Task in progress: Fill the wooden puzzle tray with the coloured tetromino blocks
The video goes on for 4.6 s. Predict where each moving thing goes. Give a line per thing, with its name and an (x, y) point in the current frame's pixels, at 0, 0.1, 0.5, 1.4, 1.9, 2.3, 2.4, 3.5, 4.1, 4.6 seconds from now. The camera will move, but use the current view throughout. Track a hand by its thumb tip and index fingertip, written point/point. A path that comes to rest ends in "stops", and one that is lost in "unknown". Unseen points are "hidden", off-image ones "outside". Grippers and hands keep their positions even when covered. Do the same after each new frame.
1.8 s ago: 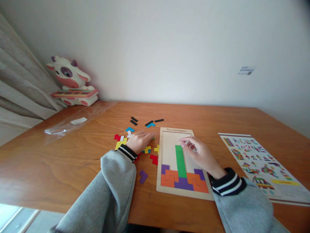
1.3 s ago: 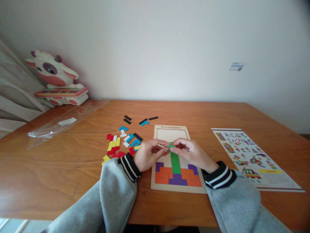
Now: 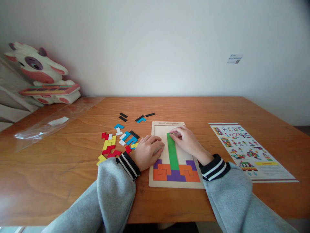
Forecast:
black bar block: (150, 115) (150, 115) (150, 115) (150, 115) (150, 115) (150, 115) (150, 115) (150, 115) (147, 116) (140, 132)
black bar block: (124, 115) (124, 115) (124, 115) (124, 115) (124, 115) (124, 115) (124, 115) (125, 121) (126, 136) (126, 136)
black bar block: (123, 118) (123, 118) (123, 118) (123, 118) (123, 118) (123, 118) (123, 118) (121, 124) (121, 132) (121, 132)
left hand: (162, 149)/(164, 146) (162, 149)/(164, 147) (161, 149)/(164, 147) (160, 146)/(164, 145) (152, 141)/(153, 135) (147, 141)/(146, 133) (147, 141)/(144, 132) (143, 130)/(136, 123) (151, 122)/(150, 119) (124, 154)/(122, 135)
right hand: (171, 135)/(170, 134) (171, 135)/(170, 134) (172, 135)/(170, 134) (185, 131)/(182, 128) (190, 130)/(188, 129) (188, 130)/(186, 129) (188, 130)/(185, 129) (185, 131)/(183, 128) (185, 131)/(183, 129) (187, 133)/(186, 130)

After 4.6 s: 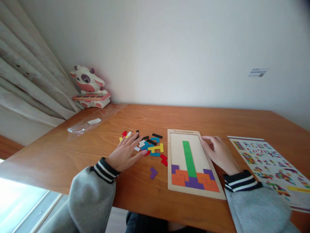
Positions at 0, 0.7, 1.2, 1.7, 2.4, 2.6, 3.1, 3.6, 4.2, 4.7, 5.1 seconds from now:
yellow T-shaped block: (131, 157) (135, 160) (137, 163) stops
left hand: (145, 154)/(143, 138) (143, 159)/(142, 143) (150, 143)/(153, 141) (146, 138)/(149, 136) (76, 200)/(78, 192) outside outside outside outside outside outside
right hand: (204, 142)/(203, 140) (154, 188)/(150, 176) (157, 166)/(155, 159) (158, 161)/(155, 155) (107, 218)/(100, 212) outside outside outside outside outside outside

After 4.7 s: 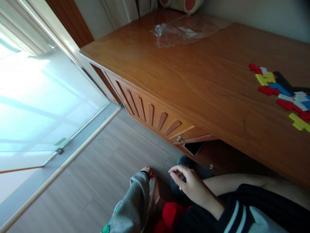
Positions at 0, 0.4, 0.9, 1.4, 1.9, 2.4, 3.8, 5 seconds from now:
orange tetromino block: hidden (163, 165) outside hidden hidden hidden hidden hidden
left hand: (156, 174)/(156, 170) (165, 167)/(164, 167) unknown
right hand: (171, 172)/(168, 175) (175, 177)/(169, 170) unknown

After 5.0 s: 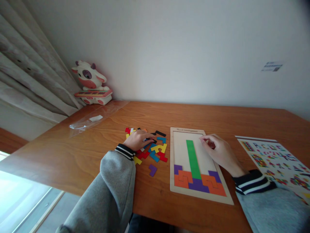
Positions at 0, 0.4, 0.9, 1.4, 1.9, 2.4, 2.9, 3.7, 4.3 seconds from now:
black bar block: (161, 133) (161, 133) (161, 133) (161, 133) (161, 133) (161, 133) (161, 133) (159, 131) (160, 125)
black bar block: (151, 140) (151, 139) (150, 135) (151, 136) (151, 135) (151, 135) (151, 136) (148, 130) (149, 130)
left hand: (154, 141)/(155, 139) (155, 141)/(155, 140) (153, 137)/(155, 133) (153, 137)/(155, 133) (154, 137)/(154, 135) (153, 137)/(153, 133) (154, 136)/(154, 133) (151, 125)/(149, 125) (150, 124)/(150, 122)
right hand: (202, 141)/(201, 140) (202, 141)/(200, 140) (202, 141)/(200, 140) (202, 140)/(200, 141) (202, 140)/(200, 141) (203, 141)/(200, 141) (203, 141)/(200, 141) (158, 132)/(161, 132) (158, 128)/(157, 124)

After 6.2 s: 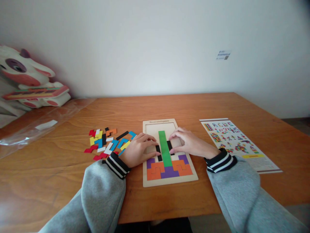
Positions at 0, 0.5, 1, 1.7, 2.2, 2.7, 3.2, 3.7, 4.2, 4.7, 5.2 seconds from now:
black bar block: (170, 148) (170, 148) (170, 150) (171, 152) stops
black bar block: (123, 135) (123, 135) (123, 135) (123, 135) (123, 135) (123, 135) (123, 136) (117, 136) (166, 121) (168, 131) (169, 137)
black bar block: (104, 139) (104, 139) (104, 139) (104, 139) (104, 139) (104, 139) (106, 139) (103, 135) (148, 134) (155, 137) (155, 139)
left hand: (159, 154)/(160, 146) (160, 155)/(161, 147) (160, 155)/(160, 147) (160, 155)/(160, 147) (124, 126)/(125, 124) (105, 144)/(106, 133) (107, 144)/(109, 135) (105, 140)/(106, 130) (150, 139)/(150, 131) (155, 139)/(157, 135) (155, 140)/(158, 135)
right hand: (169, 153)/(170, 141) (169, 153)/(170, 142) (169, 156)/(169, 144) (169, 159)/(170, 145) (172, 136)/(173, 136) (171, 132)/(170, 132) (125, 138)/(123, 135) (122, 135)/(120, 133) (168, 124)/(166, 115) (169, 133)/(167, 130) (172, 139)/(164, 136)

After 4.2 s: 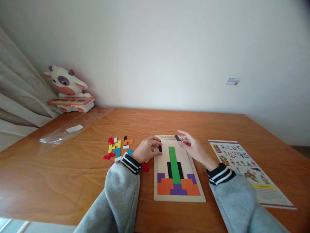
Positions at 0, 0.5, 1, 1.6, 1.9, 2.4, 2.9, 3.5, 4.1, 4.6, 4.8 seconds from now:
black bar block: (178, 138) (179, 147) (180, 154) stops
black bar block: (160, 148) (166, 152) (166, 153) (168, 154) stops
left hand: (162, 154)/(163, 146) (166, 154)/(168, 150) (166, 155)/(168, 151) (169, 156)/(170, 149) (169, 157)/(170, 149) (170, 157)/(169, 150) (170, 162)/(171, 153) stops
right hand: (180, 142)/(178, 133) (179, 149)/(178, 146) (182, 157)/(175, 152) (179, 159)/(175, 151) (179, 159)/(175, 151) (180, 158)/(176, 150) (182, 160)/(176, 153) (181, 163)/(175, 153) (181, 163)/(175, 154) (180, 162)/(173, 151) (180, 160)/(174, 151)

